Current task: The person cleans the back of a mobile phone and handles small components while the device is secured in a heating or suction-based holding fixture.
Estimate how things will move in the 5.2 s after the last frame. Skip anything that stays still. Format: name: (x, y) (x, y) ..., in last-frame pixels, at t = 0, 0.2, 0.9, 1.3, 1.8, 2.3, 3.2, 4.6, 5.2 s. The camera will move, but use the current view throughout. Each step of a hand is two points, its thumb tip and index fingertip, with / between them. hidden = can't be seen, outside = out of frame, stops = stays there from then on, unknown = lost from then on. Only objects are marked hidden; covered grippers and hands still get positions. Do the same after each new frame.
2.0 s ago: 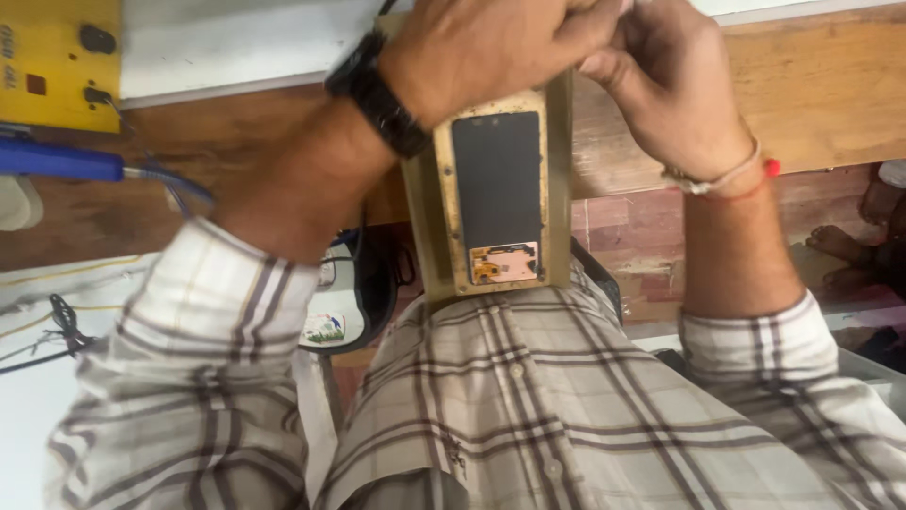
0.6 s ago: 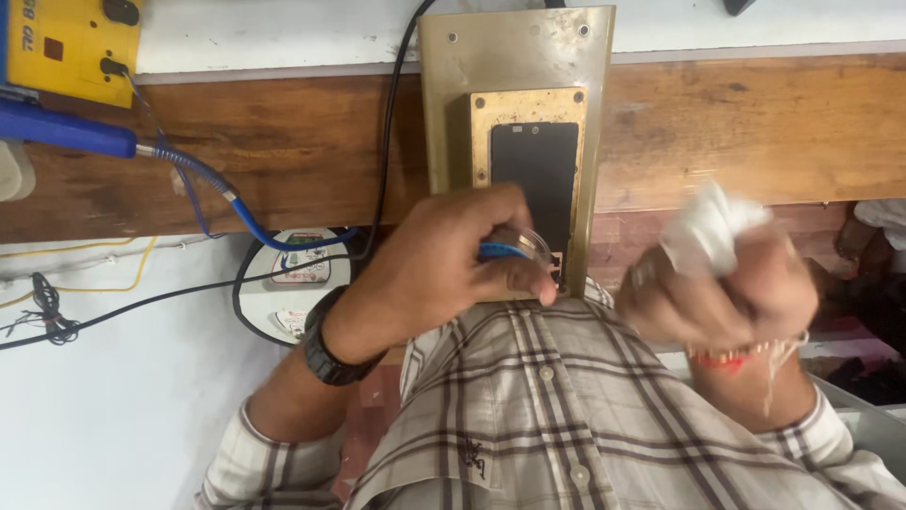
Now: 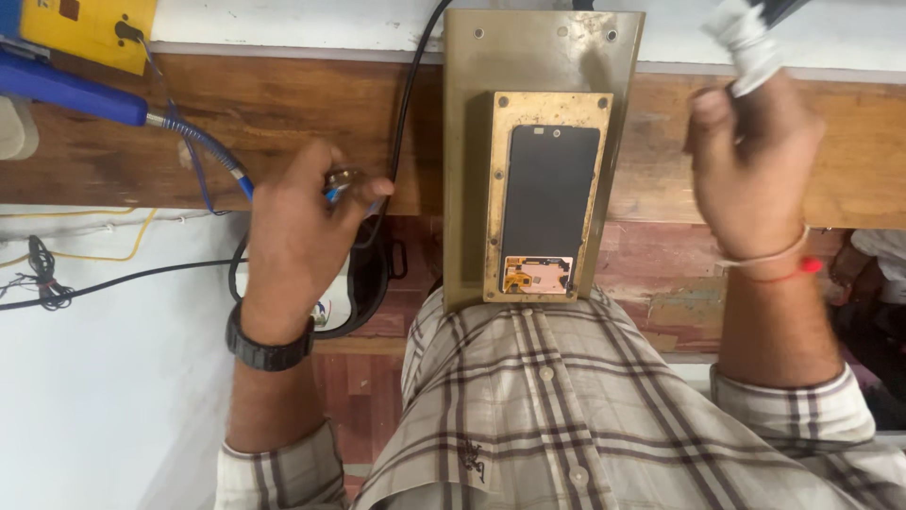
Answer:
white cleaning cloth: (743, 42) (754, 21) (712, 38) (754, 3) (703, 35) (705, 31) (755, 14) (811, 61) hidden
small wire spool with blue label: (344, 188) (343, 194) (327, 212) (336, 221) (321, 211) (327, 204) (385, 231) (420, 259) (437, 196)
left hand: (384, 173)/(342, 173) (382, 182)/(338, 181) (373, 180)/(329, 209) (382, 192)/(336, 220) (365, 177)/(321, 209) (371, 168)/(328, 200) (422, 205)/(391, 234) (437, 200)/(402, 245) (478, 160)/(428, 203)
right hand: (689, 87)/(703, 28) (723, 91)/(735, 5) (703, 57)/(695, 53) (688, 56)/outside (671, 64)/(694, 40) (691, 55)/(700, 57) (737, 49)/(734, 48) (799, 89)/(799, 93) (868, 97)/(859, 93)

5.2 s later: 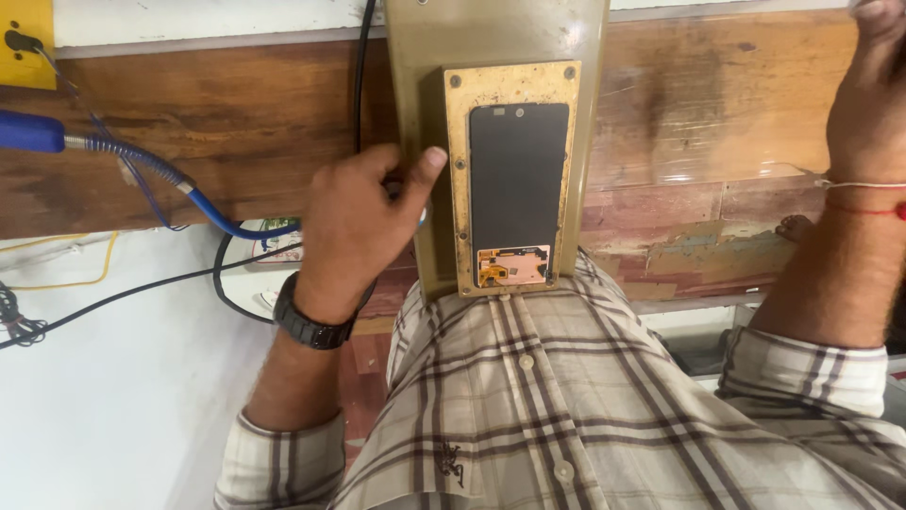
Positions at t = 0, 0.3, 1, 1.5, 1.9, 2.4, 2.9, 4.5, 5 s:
white cleaning cloth: hidden hidden (640, 98) (741, 128) (795, 208) (780, 237) (595, 157) (681, 335) (712, 295)
small wire spool with blue label: (403, 198) (408, 193) (229, 279) (288, 203) (385, 166) (398, 174) (145, 200) (409, 116) hidden
left hand: (442, 157)/(397, 204) (448, 151)/(404, 200) (241, 220)/(235, 244) (312, 142)/(271, 186) (424, 121)/(361, 157) (449, 131)/(381, 162) (161, 143)/(122, 176) (475, 129)/(405, 126) (461, 122)/(395, 110)
right hand: (875, 41)/(865, 35) (893, 46)/(870, 50) (615, 103)/(626, 119) (720, 141)/(720, 135) (777, 208)/(766, 214) (758, 237)/(752, 254) (584, 178)/(582, 169) (684, 349)/(671, 342) (708, 303)/(716, 309)

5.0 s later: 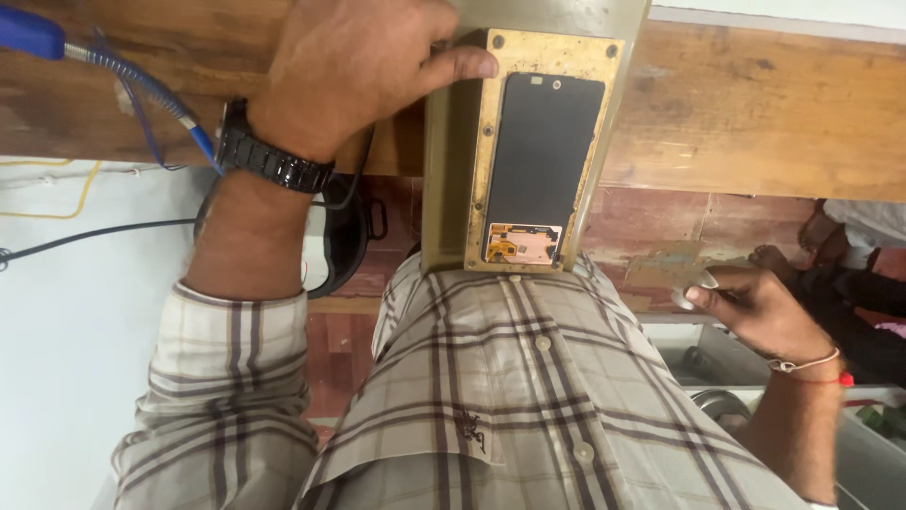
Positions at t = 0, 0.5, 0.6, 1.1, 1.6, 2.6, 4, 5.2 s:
white cleaning cloth: (691, 289) (671, 246) (663, 237) (620, 189) (591, 145) (859, 112) (785, 62) (608, 80)
small wire spool with blue label: hidden hidden hidden (197, 90) (130, 149) hidden (365, 267) (351, 384)
right hand: (687, 295)/(692, 304) (666, 257)/(665, 257) (659, 249)/(659, 250) (613, 208)/(620, 204) (580, 177)/(576, 162) (871, 95)/(865, 109) (776, 70)/(777, 79) (584, 111)/(597, 105)

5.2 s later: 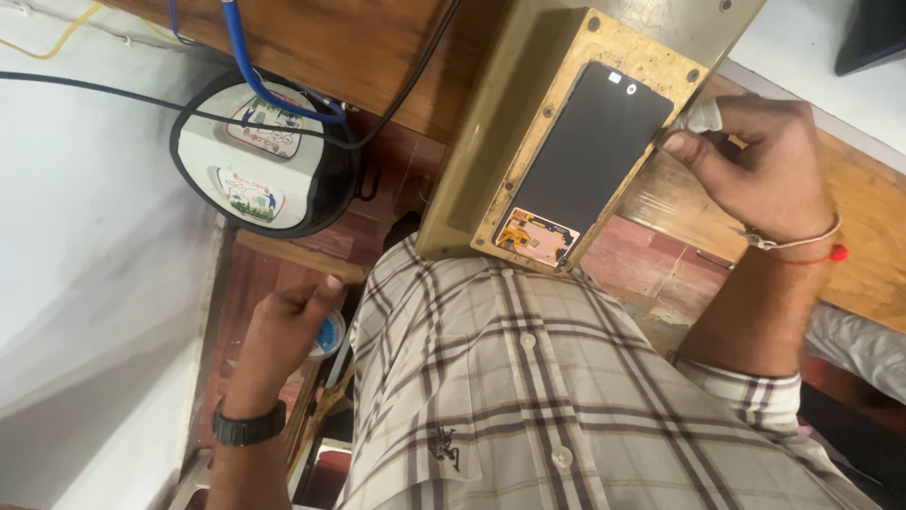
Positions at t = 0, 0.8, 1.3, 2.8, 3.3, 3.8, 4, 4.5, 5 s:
white cleaning cloth: (699, 118) (795, 91) (887, 181) (848, 40) hidden hidden hidden hidden (135, 59)
small wire spool with blue label: (326, 336) (349, 321) (429, 227) (346, 332) (353, 317) (353, 314) (352, 313) (344, 311) (343, 282)
left hand: (337, 279)/(334, 298) (362, 260)/(348, 288) (465, 161)/(425, 195) (356, 276)/(351, 300) (360, 261)/(353, 289) (358, 259)/(352, 290) (356, 259)/(351, 292) (346, 257)/(349, 289) (347, 232)/(344, 257)
right hand: (666, 139)/(676, 138) (762, 101)/(771, 101) (877, 188)/(884, 189) (856, 42)/(854, 49) unknown

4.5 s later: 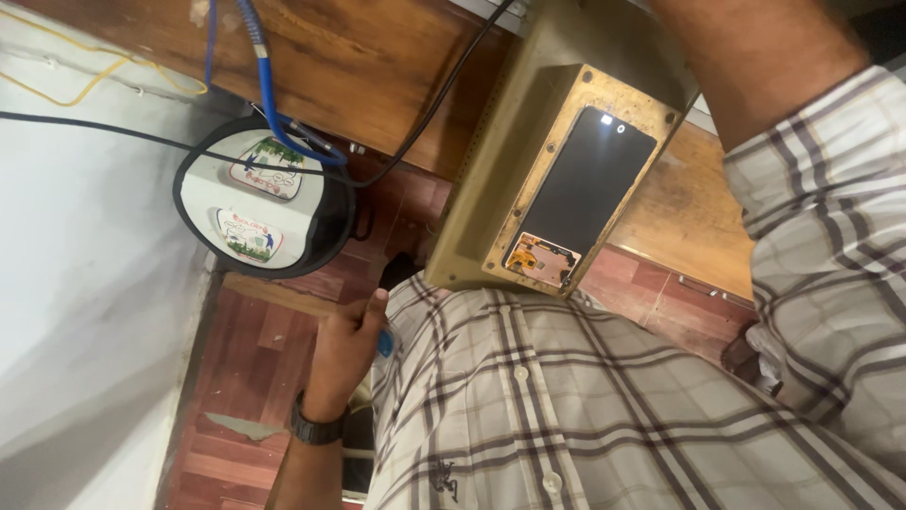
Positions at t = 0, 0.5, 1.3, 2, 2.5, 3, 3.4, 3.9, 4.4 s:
white cleaning cloth: hidden (246, 121) (658, 224) (646, 239) (852, 277) (692, 332) (577, 373) (576, 375) (592, 377)
small wire spool with blue label: (385, 343) (392, 311) (620, 241) (624, 251) (416, 56) (488, 65) stops
left hand: (382, 292)/(380, 324) (391, 267)/(383, 292) (572, 181)/(566, 209) (686, 270)/(665, 220) (437, 45)/(407, 20) (618, 418)/(635, 371) (611, 388)/(617, 366) (611, 394)/(603, 372) (634, 397)/(622, 374)
right hand: (400, 108)/(409, 80) (285, 152)/(277, 96) (625, 261)/(621, 216) (619, 278)/(619, 228) (813, 348)/(806, 285) (627, 461)/(555, 392) (643, 457)/(567, 391) (609, 417)/(598, 403) (607, 419)/(599, 398)

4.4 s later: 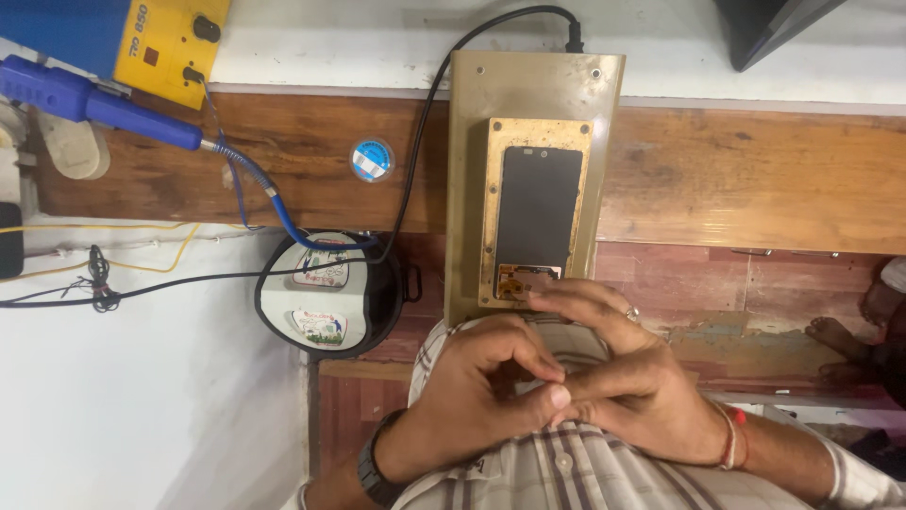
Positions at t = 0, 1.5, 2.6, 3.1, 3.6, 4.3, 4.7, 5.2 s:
white cleaning cloth: (527, 387) hidden (551, 371) (566, 317) (764, 193) (566, 258) (524, 257) (511, 246)
left hand: (563, 398)/(553, 378) (562, 413)/(561, 400) (557, 379)/(552, 355) (538, 328)/(544, 310) (221, 332)/(223, 339) (529, 261)/(533, 246) (498, 264)/(491, 263) (485, 275)/(470, 240)
right hand: (551, 424)/(546, 405) (710, 420)/(572, 396) (580, 395)/(583, 349) (614, 272)/(610, 278) (841, 171)/(803, 185) (642, 220)/(609, 229) (566, 246)/(573, 180) (543, 278)/(544, 225)

